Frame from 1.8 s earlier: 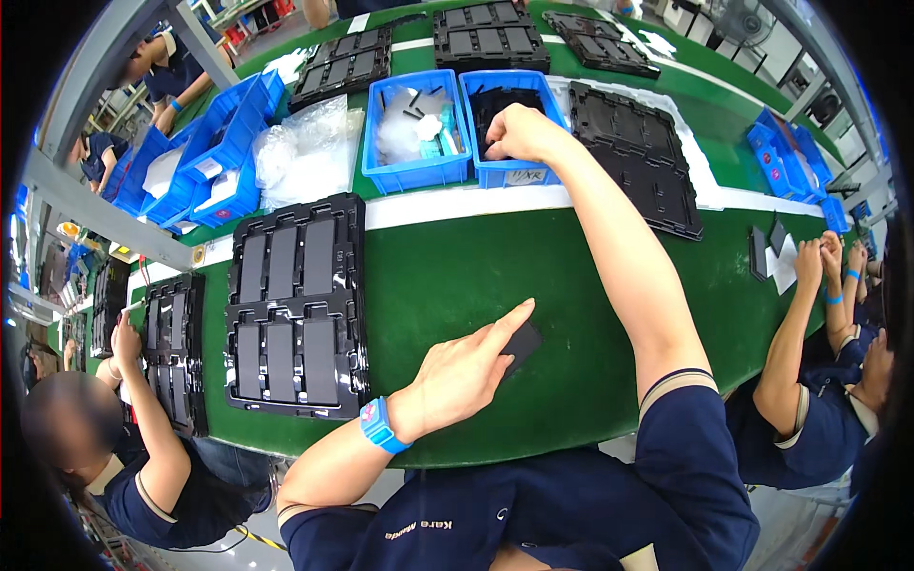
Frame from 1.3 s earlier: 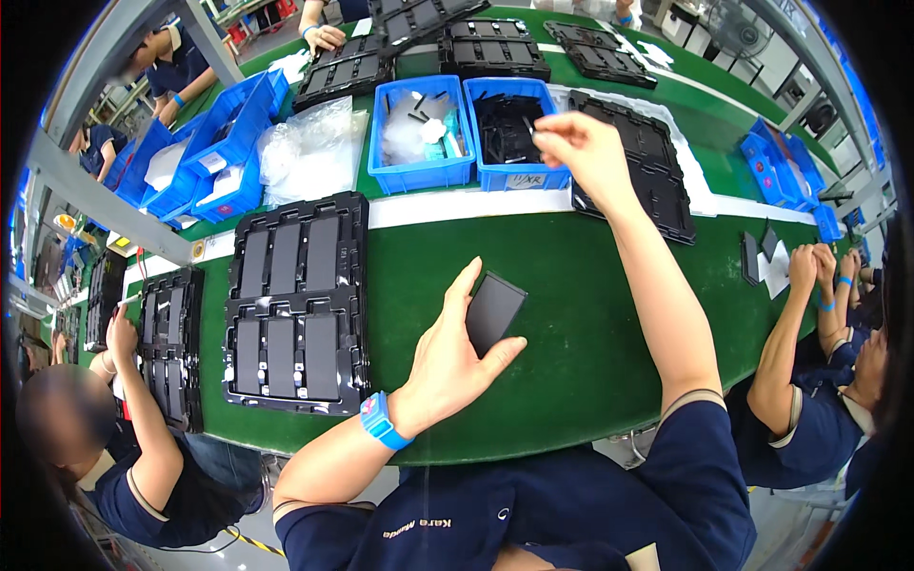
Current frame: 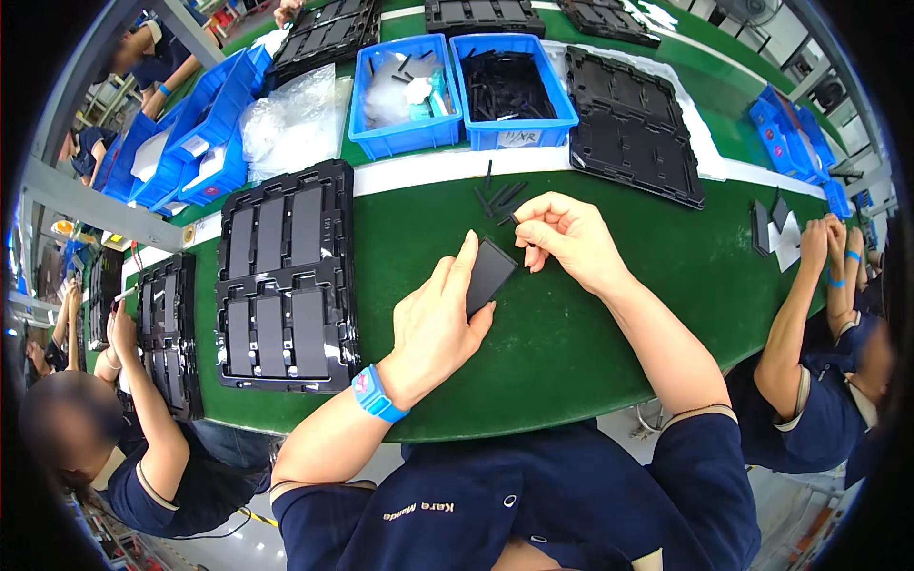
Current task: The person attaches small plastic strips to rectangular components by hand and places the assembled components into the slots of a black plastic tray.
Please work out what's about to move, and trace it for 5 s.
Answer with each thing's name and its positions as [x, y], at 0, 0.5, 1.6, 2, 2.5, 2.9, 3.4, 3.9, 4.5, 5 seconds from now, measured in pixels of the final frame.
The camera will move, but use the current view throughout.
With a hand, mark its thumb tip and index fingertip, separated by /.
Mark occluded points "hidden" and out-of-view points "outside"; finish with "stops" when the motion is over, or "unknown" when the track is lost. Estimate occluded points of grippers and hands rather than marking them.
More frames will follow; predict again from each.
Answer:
black plastic slotted tray: [633, 121] [633, 121] [633, 121] [632, 118] [599, 59] [294, 288] [281, 286] [283, 287] [279, 286] [283, 278]
black rectangular component: [488, 276] [487, 274] [492, 277] [497, 283] [527, 327] [537, 355] [551, 395] [564, 439] [564, 429] [199, 232]
small black plastic strip: [514, 221] [495, 240] [504, 244] hidden hidden hidden hidden hidden hidden hidden
left hand: [484, 311]/[471, 232] [480, 306]/[475, 232] [483, 305]/[485, 236] [489, 310]/[490, 240] [520, 346]/[532, 284] [556, 446]/[587, 453] [548, 424]/[591, 427] [543, 407]/[585, 392] [538, 391]/[577, 383] [220, 242]/[177, 217]
right hand: [518, 226]/[514, 223] [501, 249]/[500, 244] [513, 242]/[505, 240] [651, 197]/[657, 172] [614, 175]/[622, 160] [386, 365]/[381, 355] [342, 320]/[323, 282] [328, 304]/[316, 286] [317, 307]/[300, 292] [452, 259]/[436, 219]

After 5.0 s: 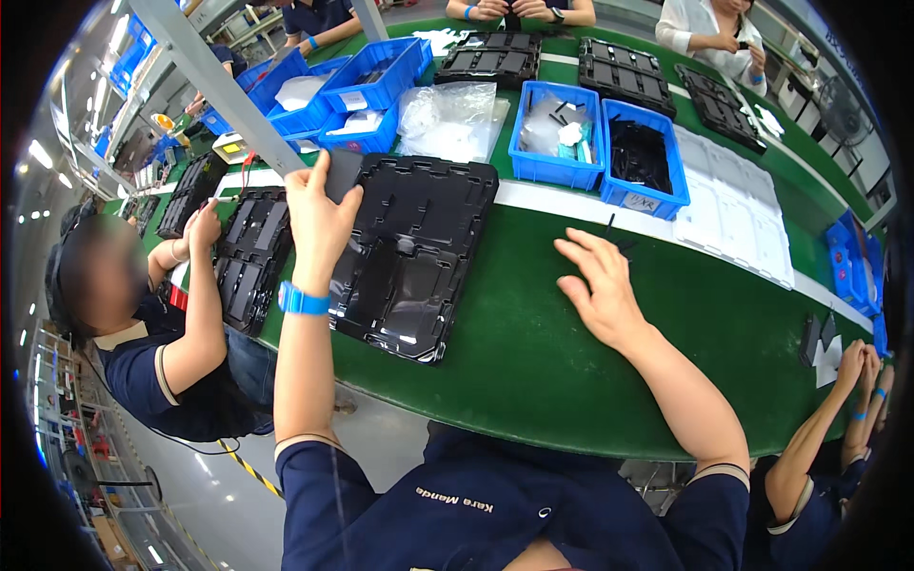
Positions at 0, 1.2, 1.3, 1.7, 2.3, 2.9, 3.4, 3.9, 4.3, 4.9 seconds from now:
black rectangular component: [341, 174] [372, 196] stops
stack of black rectangular components: hidden hidden hidden hidden hidden [809, 330] [809, 330] [809, 330] [809, 330] [785, 336]
small black plastic strip: hidden hidden hidden hidden hidden hidden [624, 245] [631, 255] [637, 254] [634, 300]
left hand: [356, 191]/[325, 152] [589, 369]/[610, 315] [598, 379]/[619, 327] [591, 375]/[616, 328] [588, 365]/[609, 319] stops
right hand: [558, 285]/[558, 246] [621, 250]/[620, 224] [614, 256]/[613, 221] [601, 263]/[592, 239] [601, 265]/[602, 250] [612, 276]/[624, 264] [626, 243]/[626, 245] [629, 264]/[623, 247] [638, 263]/[627, 236] [810, 304]/[813, 303]

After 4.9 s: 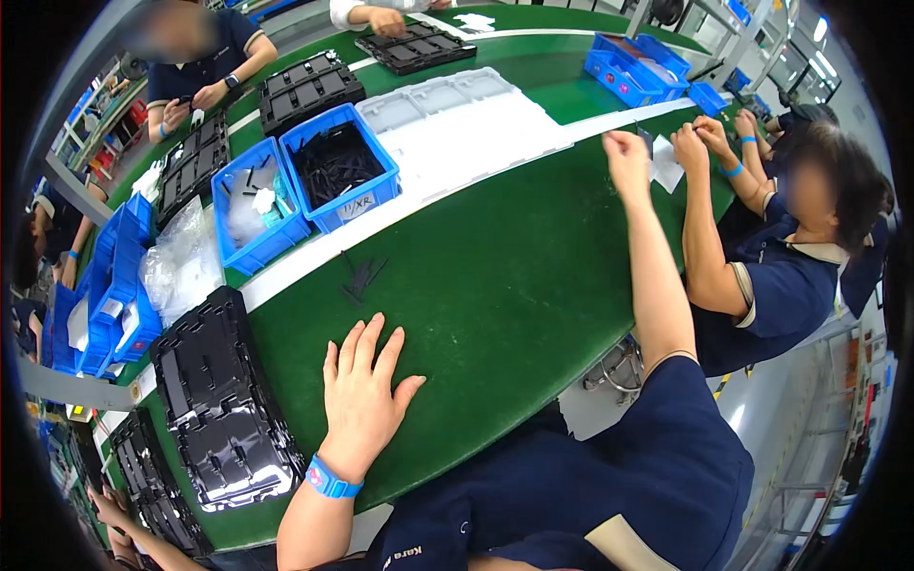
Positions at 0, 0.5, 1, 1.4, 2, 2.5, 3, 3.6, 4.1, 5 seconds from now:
stack of black rectangular components: [593, 190] [583, 203] [388, 373] [388, 383] stops
black rectangular component: hidden hidden [396, 356] [385, 362] [368, 341] [370, 343] [371, 342] [368, 343] [175, 375] [191, 370]
small black plastic strip: [407, 299] [434, 343] [464, 387] [375, 299] [379, 304] [377, 307] [377, 309] [375, 308] hidden hidden
left hand: [411, 381]/[398, 332] [415, 380]/[404, 333] [420, 379]/[391, 332] [409, 379]/[372, 321] [395, 369]/[355, 310] [391, 372]/[357, 309] [389, 371]/[357, 312] [389, 371]/[354, 309] [190, 384]/[157, 372] [294, 363]/[266, 335]
right hand: [606, 138]/[608, 134] [593, 198]/[596, 202] [467, 396]/[469, 388] [381, 308]/[377, 303] [383, 310]/[382, 308] [384, 309]/[382, 308] [384, 315]/[375, 310] [384, 307]/[371, 306] [402, 278]/[384, 261] [406, 271]/[405, 265]

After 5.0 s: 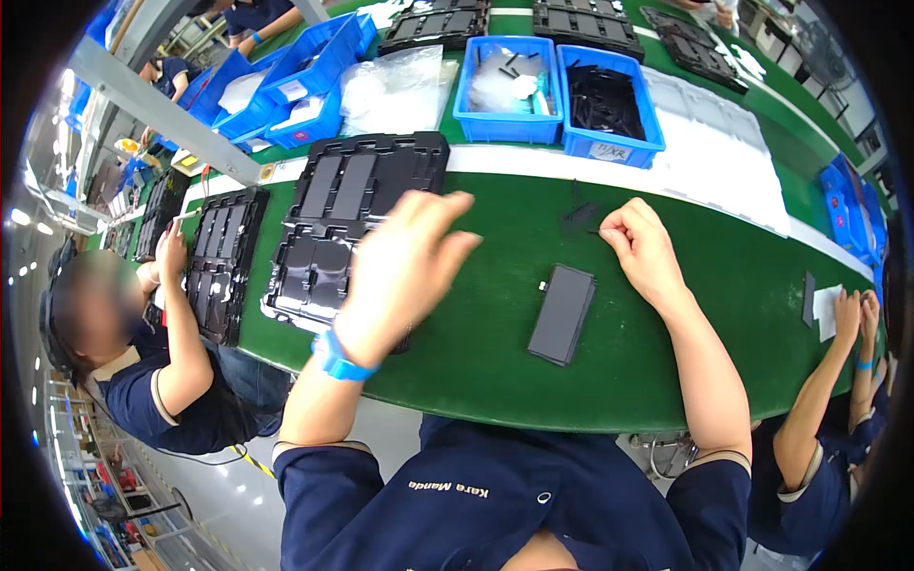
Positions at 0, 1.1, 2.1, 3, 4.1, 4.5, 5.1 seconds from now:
black rectangular component: [561, 311] [541, 277] [545, 284] [390, 175] [387, 201] [385, 191] [385, 191]
black rectangular component: hidden hidden hidden [553, 313] [553, 313] [555, 305] [541, 266]
left hand: [465, 244]/[457, 203] [536, 312]/[542, 231] [536, 313]/[555, 241] [395, 189]/[368, 164] [409, 153]/[414, 139] [565, 344]/[564, 269] [530, 281]/[533, 225]
right hand: [606, 235]/[609, 229] [583, 255]/[576, 249] [575, 262]/[564, 251] [590, 233]/[588, 218] [597, 221]/[608, 222] [600, 220]/[607, 218] [598, 216]/[588, 208]

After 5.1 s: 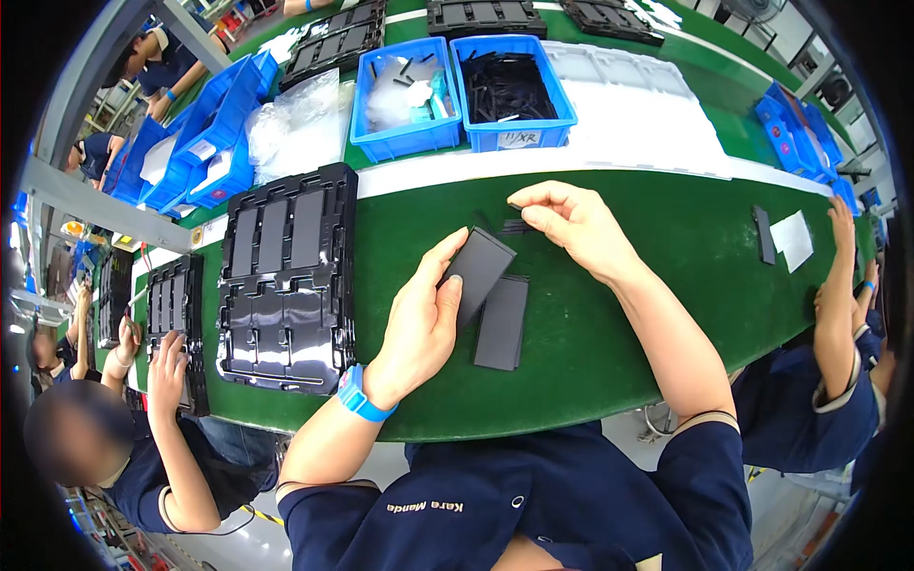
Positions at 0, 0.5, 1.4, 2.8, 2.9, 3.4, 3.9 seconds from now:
black rectangular component: [476, 271] [478, 274] [480, 277] [230, 339] [236, 336] stops
small black plastic strip: [516, 206] [489, 237] [491, 240] hidden hidden hidden hidden
left hand: [466, 289]/[457, 232] [478, 306]/[467, 233] [480, 302]/[474, 233] [244, 344]/[212, 328] [247, 343]/[219, 330] [251, 335]/[230, 324] [428, 326]/[413, 271]
right hand: [523, 208]/[513, 201] [500, 241]/[493, 242] [500, 244]/[498, 247] [534, 216]/[537, 210] [535, 215]/[537, 210] [534, 219]/[537, 215] [527, 214]/[531, 212]

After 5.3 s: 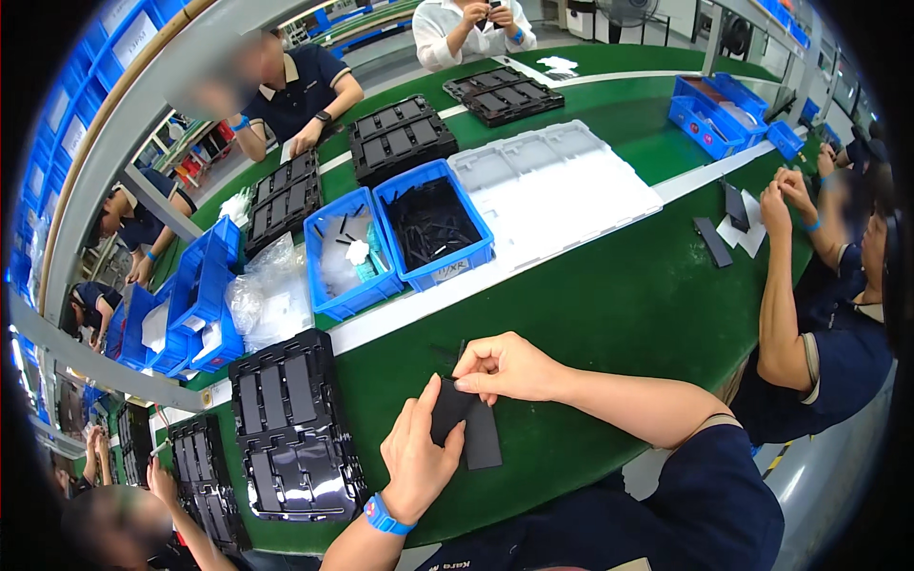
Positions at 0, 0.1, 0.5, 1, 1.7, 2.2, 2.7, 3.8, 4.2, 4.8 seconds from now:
black rectangular component: [451, 408] [451, 409] [451, 413] [440, 404] [443, 417] [441, 416] [442, 420] [432, 408] [453, 414] [446, 415]
left hand: [458, 424]/[433, 374] [456, 423]/[436, 374] [460, 428]/[439, 379] [455, 421]/[422, 364] [459, 430]/[433, 376] [456, 425]/[429, 372] [456, 430]/[421, 374] [461, 430]/[414, 364] [461, 433]/[442, 377] [459, 430]/[432, 373]
right hand: [456, 385]/[457, 383] [456, 386]/[457, 384] [457, 390]/[457, 387] [461, 358]/[455, 377] [454, 391]/[454, 395] [452, 389]/[452, 392] [451, 392]/[455, 398] [463, 395]/[441, 374] [455, 387]/[460, 395] [453, 388]/[455, 393]

